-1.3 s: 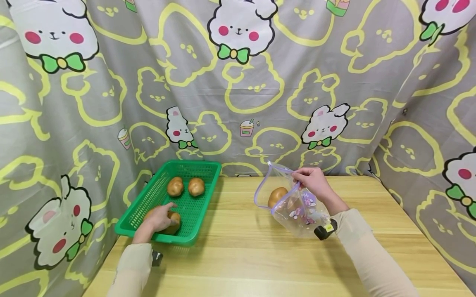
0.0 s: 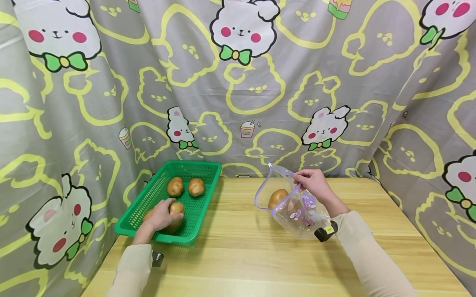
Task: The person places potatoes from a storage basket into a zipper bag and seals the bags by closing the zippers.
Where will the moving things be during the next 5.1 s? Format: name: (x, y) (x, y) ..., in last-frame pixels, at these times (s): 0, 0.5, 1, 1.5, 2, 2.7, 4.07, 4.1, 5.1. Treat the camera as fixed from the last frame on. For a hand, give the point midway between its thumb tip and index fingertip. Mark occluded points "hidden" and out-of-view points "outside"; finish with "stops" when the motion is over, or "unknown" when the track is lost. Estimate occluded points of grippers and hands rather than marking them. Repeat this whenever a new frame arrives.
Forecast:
brown potato: (176, 214) (178, 200) (192, 192) (212, 191) (233, 187) (260, 186) (275, 192) (275, 193) (289, 211)
left hand: (178, 208) (181, 194) (193, 185) (215, 184) (236, 180) (262, 179) (277, 187) stops

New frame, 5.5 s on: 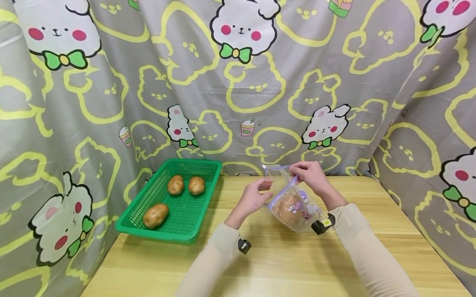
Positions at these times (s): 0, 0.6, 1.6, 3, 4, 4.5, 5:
brown potato: (155, 215) (155, 215) (155, 215) (163, 214) (172, 203) (186, 193) (209, 193)
left hand: (274, 188) (239, 192) (170, 206) (166, 212) (174, 197) (189, 188) (211, 188)

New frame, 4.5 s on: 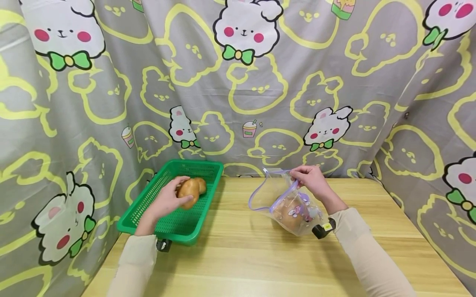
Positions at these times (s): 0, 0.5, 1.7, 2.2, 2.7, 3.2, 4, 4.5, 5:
brown potato: (188, 194) (211, 193) (257, 186) (268, 189) (273, 190) (271, 190) (275, 201) stops
left hand: (191, 188) (213, 189) (258, 181) (269, 184) (274, 186) (273, 186) (268, 184) (247, 172) (217, 169)

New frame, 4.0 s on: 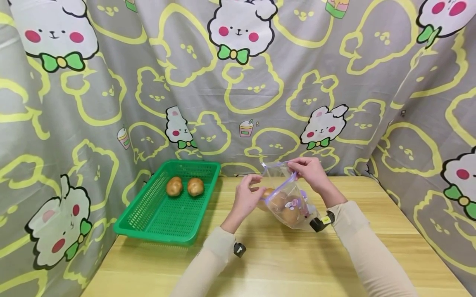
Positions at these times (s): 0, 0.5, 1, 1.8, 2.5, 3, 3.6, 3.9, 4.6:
brown potato: (195, 187) (195, 187) (195, 187) (195, 187) (196, 184) (194, 187) (193, 186) (195, 176) (220, 176)
left hand: (265, 184) (244, 172) (214, 170) (201, 181) (198, 183) (195, 186) (193, 183) (196, 174) (222, 174)

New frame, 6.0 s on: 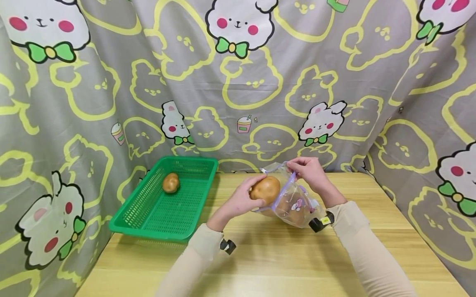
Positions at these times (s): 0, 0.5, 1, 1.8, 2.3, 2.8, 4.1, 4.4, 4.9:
brown potato: (265, 191) (268, 185) (273, 185) (283, 183) stops
brown potato: (171, 183) (171, 183) (171, 183) (171, 183) (171, 183) hidden (173, 182) (176, 184) (182, 187)
left hand: (266, 189) (267, 185) (271, 185) (257, 179) (215, 165) (188, 172) (170, 181) (173, 182) (179, 187)

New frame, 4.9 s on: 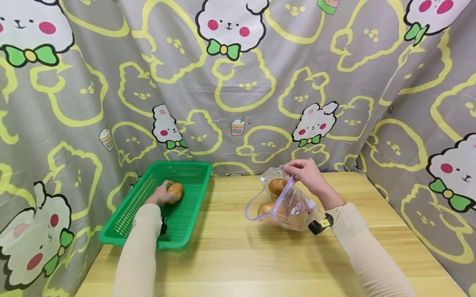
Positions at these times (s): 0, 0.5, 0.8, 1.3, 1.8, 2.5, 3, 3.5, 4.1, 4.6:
brown potato: (175, 192) (181, 193) (183, 179) (202, 176) (231, 186) (260, 201) (264, 198) (265, 195) (267, 193) (269, 205)
left hand: (173, 192) (181, 190) (182, 176) (201, 172) (230, 184) (259, 198) (262, 195) (264, 195) stops

